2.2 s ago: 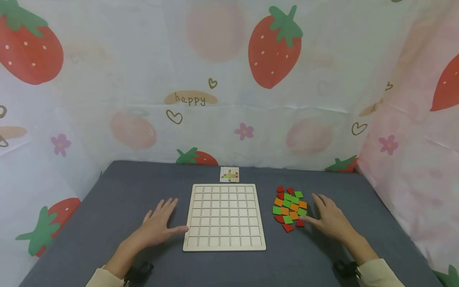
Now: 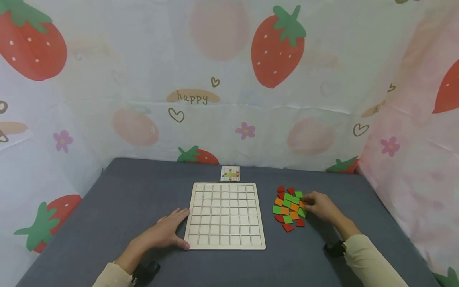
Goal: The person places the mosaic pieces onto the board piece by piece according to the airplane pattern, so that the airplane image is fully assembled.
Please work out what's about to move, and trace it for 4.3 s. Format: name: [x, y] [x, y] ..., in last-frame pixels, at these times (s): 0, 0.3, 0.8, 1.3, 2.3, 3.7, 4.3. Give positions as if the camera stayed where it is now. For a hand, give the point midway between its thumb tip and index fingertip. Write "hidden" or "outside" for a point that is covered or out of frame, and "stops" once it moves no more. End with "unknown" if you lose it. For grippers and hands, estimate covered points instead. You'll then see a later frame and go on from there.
orange square tile: [303, 204] [303, 205] [303, 204] [304, 203] [277, 203] [253, 210] [253, 211]
right hand: [294, 201] [294, 201] [293, 201] [294, 200] [268, 200] [246, 207] [251, 203]

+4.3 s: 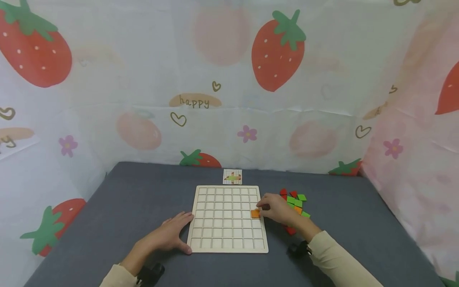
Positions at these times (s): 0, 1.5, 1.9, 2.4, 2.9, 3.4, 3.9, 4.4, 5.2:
red quarter-circle tile: [283, 192] [283, 192] [283, 191] [282, 191] [281, 191] [279, 191] [279, 190] [280, 191] [274, 192]
right hand: [253, 206] [279, 189] [278, 188] [276, 189] [274, 189] [272, 189] [271, 189] [271, 189] [265, 190]

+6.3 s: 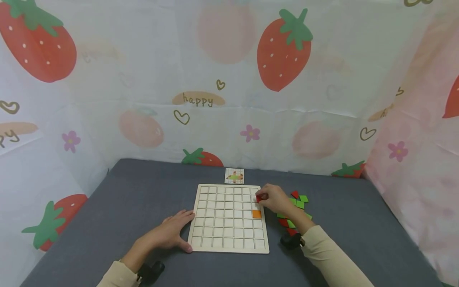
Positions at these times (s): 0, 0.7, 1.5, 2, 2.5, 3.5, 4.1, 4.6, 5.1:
right hand: [253, 195] [249, 199] [248, 201] [248, 200] [259, 191] [283, 187] [287, 191] stops

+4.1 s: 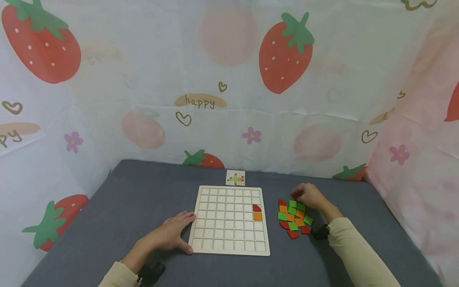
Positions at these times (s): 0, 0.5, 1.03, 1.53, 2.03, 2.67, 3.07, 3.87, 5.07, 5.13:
red quarter-circle tile: [296, 195] [297, 194] [296, 194] [295, 194] [296, 193] [290, 194] [286, 197] [275, 208] [259, 221] [259, 221]
right hand: [288, 193] [288, 193] [285, 194] [285, 194] [285, 194] [278, 193] [275, 195] [265, 205] [251, 219] [251, 219]

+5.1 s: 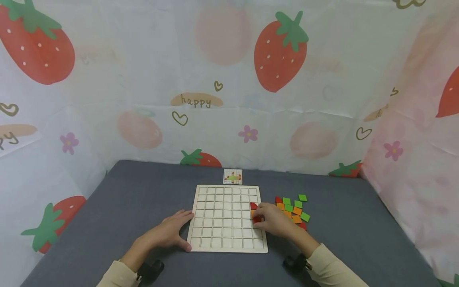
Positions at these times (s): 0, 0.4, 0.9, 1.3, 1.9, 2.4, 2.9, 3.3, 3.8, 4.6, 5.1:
orange square tile: [298, 211] [298, 211] [298, 211] [298, 211] [297, 211] [297, 211] [297, 210] [297, 210] [294, 207] [279, 203] [269, 202]
right hand: [248, 217] [248, 218] [248, 218] [251, 213] [277, 204] [286, 207] [286, 208] [286, 207] [285, 205] [270, 200] [262, 200]

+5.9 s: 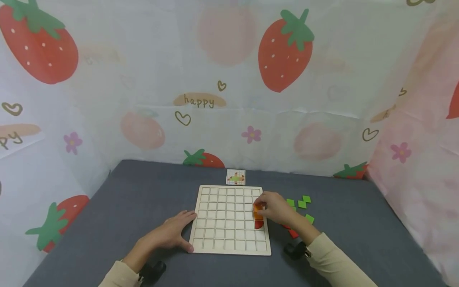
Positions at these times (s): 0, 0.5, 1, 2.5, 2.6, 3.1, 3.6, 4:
orange square tile: [257, 208] [252, 211] [249, 213] stops
right hand: [252, 204] [245, 208] [243, 210] [250, 205] [255, 204] [278, 210] [288, 217] [289, 219]

